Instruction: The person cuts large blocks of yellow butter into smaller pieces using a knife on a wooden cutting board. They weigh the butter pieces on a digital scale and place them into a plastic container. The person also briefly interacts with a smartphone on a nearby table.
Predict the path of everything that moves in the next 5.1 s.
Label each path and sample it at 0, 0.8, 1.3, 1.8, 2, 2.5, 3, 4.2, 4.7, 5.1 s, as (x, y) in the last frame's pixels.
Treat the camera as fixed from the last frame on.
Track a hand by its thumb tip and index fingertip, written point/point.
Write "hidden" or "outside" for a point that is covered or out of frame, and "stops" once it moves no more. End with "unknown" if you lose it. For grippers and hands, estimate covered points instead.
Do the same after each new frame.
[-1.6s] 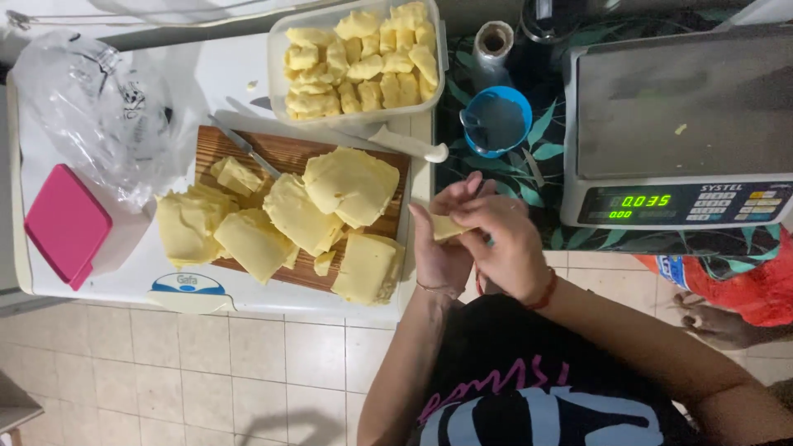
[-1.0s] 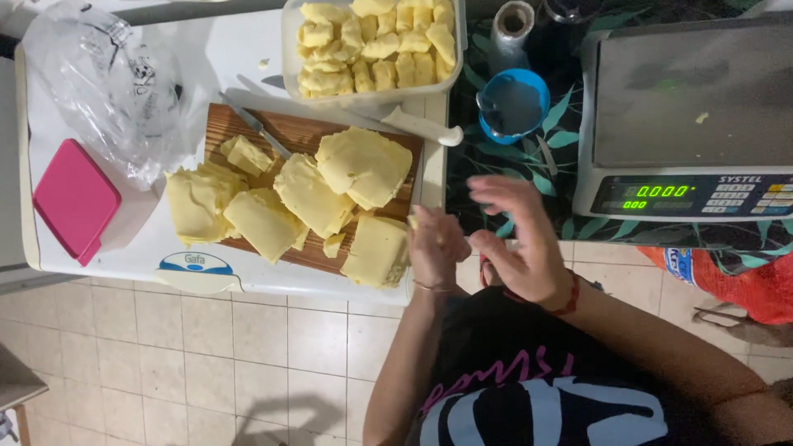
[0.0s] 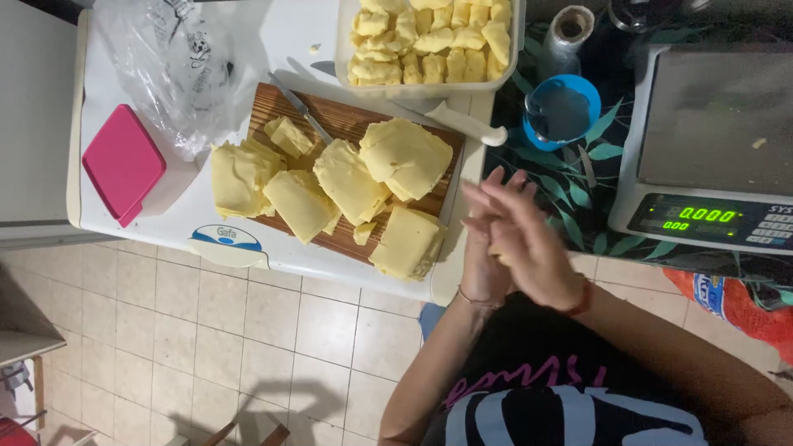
hand-shaped butter portion: (502, 258) (476, 224) (457, 224) (450, 225) (447, 225) (441, 226) hidden (457, 81) (464, 54) (447, 52)
left hand: (462, 201)/(512, 187) (500, 214)/(493, 213) (474, 209)/(487, 201) (453, 202)/(465, 238) (452, 200)/(462, 241) (465, 219)/(458, 190) (421, 209)/(449, 251) (296, 266)/(315, 250) (342, 249)/(344, 243) (341, 251)/(343, 243)
right hand: (496, 213)/(483, 182) (526, 201)/(528, 153) (553, 187)/(547, 143) (540, 192)/(528, 156) (540, 190)/(528, 155) (536, 190)/(525, 156) (528, 192)/(516, 159) (422, 66)/(426, 78) (410, 55)/(436, 73) (411, 10)/(425, 42)

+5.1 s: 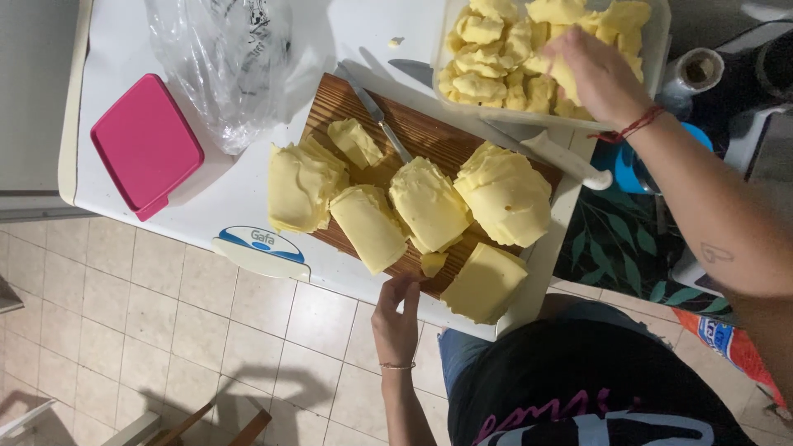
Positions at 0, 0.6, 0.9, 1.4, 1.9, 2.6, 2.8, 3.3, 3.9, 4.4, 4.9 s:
hand-shaped butter portion: (564, 77) (546, 59) stops
folded butter piece: (357, 142) (357, 142) (357, 142) (360, 141) (366, 143) (517, 294) (595, 288) outside outside outside (771, 255)
ragged butter slice: hidden hidden hidden hidden hidden (502, 321) (541, 379) (597, 365) (635, 361) (495, 300) (476, 280)
left hand: (414, 286)/(413, 276) (424, 277)/(408, 261) (414, 254)/(411, 255) (356, 161)/(348, 116) (362, 160)/(343, 126) (538, 328)/(493, 273) (553, 375)/(527, 339) (587, 353)/(561, 337) (623, 353)/(589, 329) (485, 296)/(471, 296) (481, 266)/(450, 260)
right hand: (572, 36)/(550, 66) (550, 79)/(545, 67) (568, 169)/(552, 158) (550, 230)/(523, 222) (535, 247)/(505, 235) (523, 314)/(520, 269) (608, 289)/(587, 270) outside outside (773, 216)/(792, 228) (759, 261)/(762, 224)

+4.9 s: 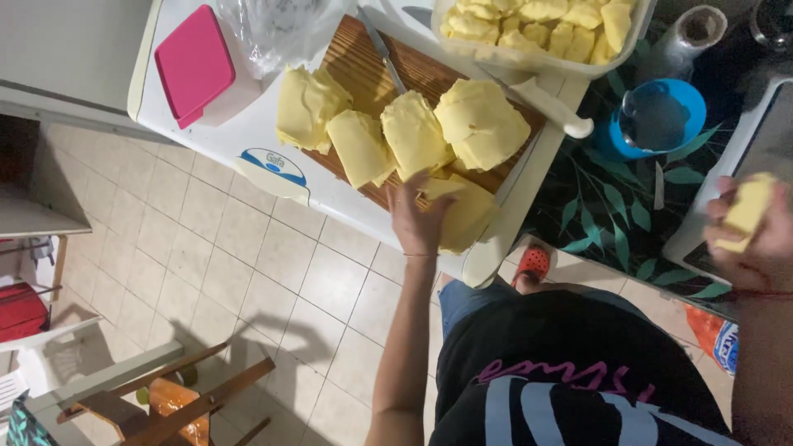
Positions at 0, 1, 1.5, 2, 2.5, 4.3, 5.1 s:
folded butter piece: (746, 211) (550, 225) (522, 192) (518, 193) hidden (597, 48) (577, 52)
left hand: (451, 189)/(420, 174) (523, 225)/(540, 188) (544, 189)/(543, 169) (544, 189)/(545, 169) (498, 178)/(518, 224) (343, 214)/(391, 198) (330, 202)/(375, 185)
right hand: (736, 219)/(747, 183) (533, 239)/(535, 195) (565, 212)/(615, 132) (594, 201)/(621, 130) (603, 194)/(605, 137) (563, 35)/(579, 79) (563, 18)/(541, 10)

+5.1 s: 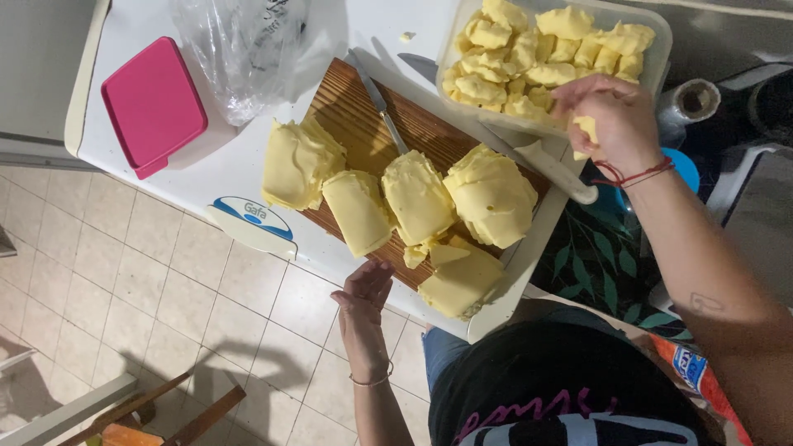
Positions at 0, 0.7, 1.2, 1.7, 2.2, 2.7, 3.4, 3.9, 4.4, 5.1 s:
folded butter piece: (585, 133) (562, 63) (557, 77) stops
ragged butter slice: (447, 253) (447, 253) (447, 253) (447, 253) (540, 265) (773, 247) stops
small butter scrap: (415, 255) (415, 255) (415, 255) (396, 259) (435, 278) (572, 305) (583, 313) (595, 323) (591, 311) (545, 281)
left hand: (332, 296)/(376, 264) (395, 266)/(385, 250) (421, 265)/(399, 244) (410, 260)/(393, 257) (446, 289)/(421, 265) (562, 318)/(553, 284) (586, 324)/(575, 296) (603, 342)/(588, 305) (608, 322)/(585, 314) (540, 277)/(545, 277)
right hand: (578, 107)/(554, 95) (541, 55)/(566, 77) (606, 82)/(581, 73) (473, 276)/(461, 258) (551, 286)/(564, 264) outside (774, 291)/(775, 269) (621, 323)/(608, 313) (622, 310)/(616, 307) (663, 323)/(663, 326)

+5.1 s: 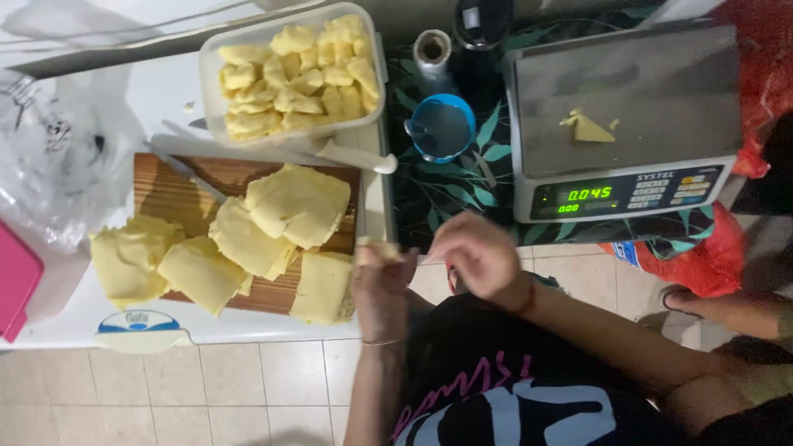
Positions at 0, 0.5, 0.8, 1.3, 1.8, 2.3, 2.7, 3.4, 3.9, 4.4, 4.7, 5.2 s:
ragged butter slice: (589, 128) (589, 128) (589, 128) (583, 128) (543, 166) (418, 229) (414, 228) (406, 228) (437, 217) (411, 230) (396, 237) (372, 248)
small butter scrap: (375, 251) (273, 294) (277, 284) stops
left hand: (373, 250)/(377, 248) (279, 288)/(266, 295) (272, 296)/(257, 291) (315, 272)/(312, 261) (470, 236)/(469, 208) (380, 198)/(431, 177) (340, 228)/(393, 251) (306, 223)/(406, 204) (348, 235)/(377, 192) (367, 221)/(351, 211) (318, 231)/(360, 257) (314, 228)/(366, 244)
right hand: (441, 242)/(434, 245) (590, 130)/(595, 126) (626, 127)/(625, 116) (585, 144)/(586, 116) (541, 190)/(545, 158) (417, 247)/(416, 244) (396, 296)/(371, 275) (372, 240)/(360, 217) (399, 210)/(415, 235) (362, 264)/(351, 208) (378, 254)/(359, 241) (392, 214)/(374, 216)

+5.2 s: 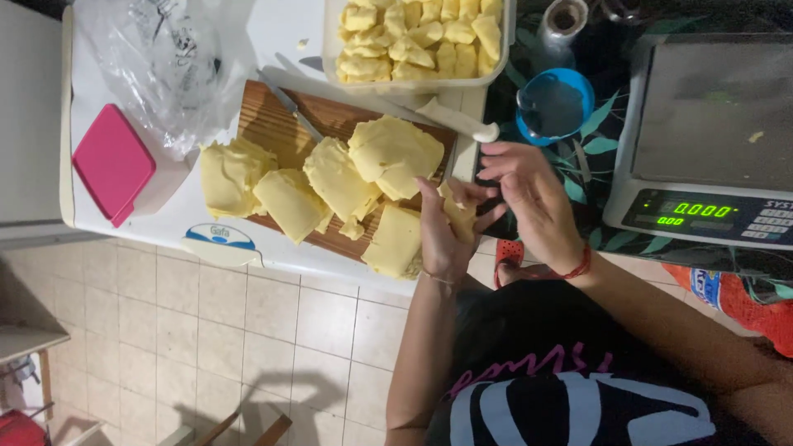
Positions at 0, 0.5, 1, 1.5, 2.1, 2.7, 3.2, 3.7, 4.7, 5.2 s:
ragged butter slice: (458, 213) (445, 210) (508, 199) (502, 213) (475, 202) (452, 192) (479, 172) (498, 95) (451, 42) (451, 42)
small butter scrap: (352, 229) (352, 229) (352, 229) (352, 229) (352, 229) (352, 229) (352, 229) (352, 229) (350, 235) (346, 267)
left hand: (411, 180)/(458, 207) (400, 183)/(447, 207) (429, 185)/(479, 195) (449, 191)/(463, 144) (402, 195)/(451, 222) (428, 158)/(465, 179) (424, 180)/(461, 151) (285, 271)/(320, 249) (358, 240)/(341, 239) (349, 271)/(340, 261)
right hand: (509, 177)/(484, 178) (501, 177)/(474, 173) (469, 205)/(475, 191) (491, 170)/(502, 200) (527, 199)/(484, 134) (530, 150)/(484, 129) (451, 180)/(454, 156) (477, 96)/(485, 108) (361, 226)/(338, 214) (343, 200)/(324, 196)

